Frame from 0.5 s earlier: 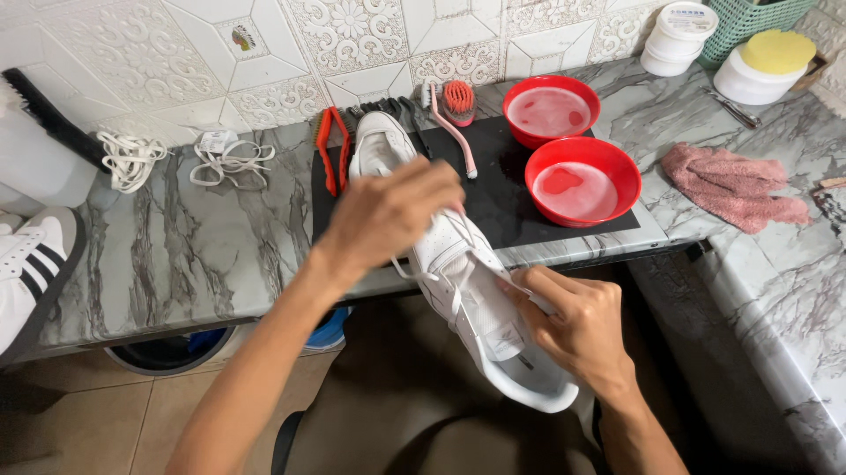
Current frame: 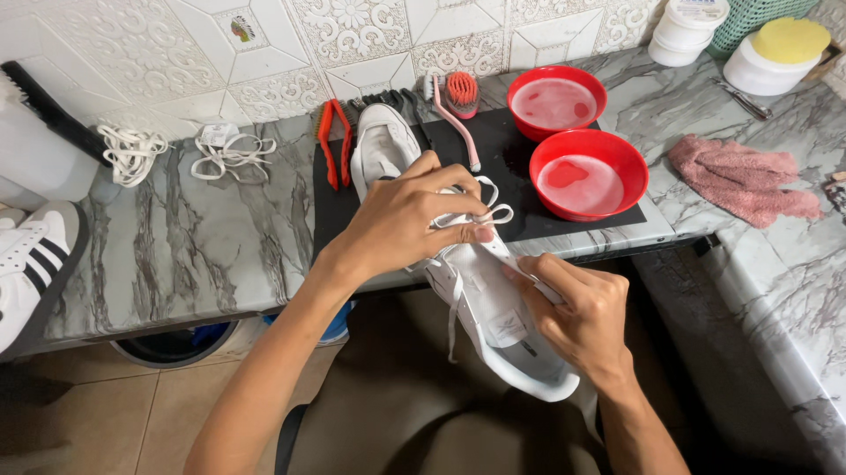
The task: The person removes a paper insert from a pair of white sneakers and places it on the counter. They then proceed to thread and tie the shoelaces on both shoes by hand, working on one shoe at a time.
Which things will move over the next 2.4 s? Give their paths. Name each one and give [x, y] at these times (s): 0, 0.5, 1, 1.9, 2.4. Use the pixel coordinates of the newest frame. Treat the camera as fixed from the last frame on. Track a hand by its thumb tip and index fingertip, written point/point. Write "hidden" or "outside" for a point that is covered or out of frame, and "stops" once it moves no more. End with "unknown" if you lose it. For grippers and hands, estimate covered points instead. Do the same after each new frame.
white leather sneaker: [494, 306] [494, 284] [501, 275] [492, 290] [492, 280]
white shoelace: [476, 224] [414, 199] [442, 248] [245, 154] [429, 282]
left hand: [492, 238]/[479, 226] [373, 146]/[393, 169] [456, 246]/[445, 227] [188, 103]/[204, 116] [453, 255]/[441, 250]
right hand: [516, 274]/[520, 276] [528, 267]/[528, 270] [536, 255]/[539, 263] [525, 257]/[533, 266] [522, 255]/[527, 259]

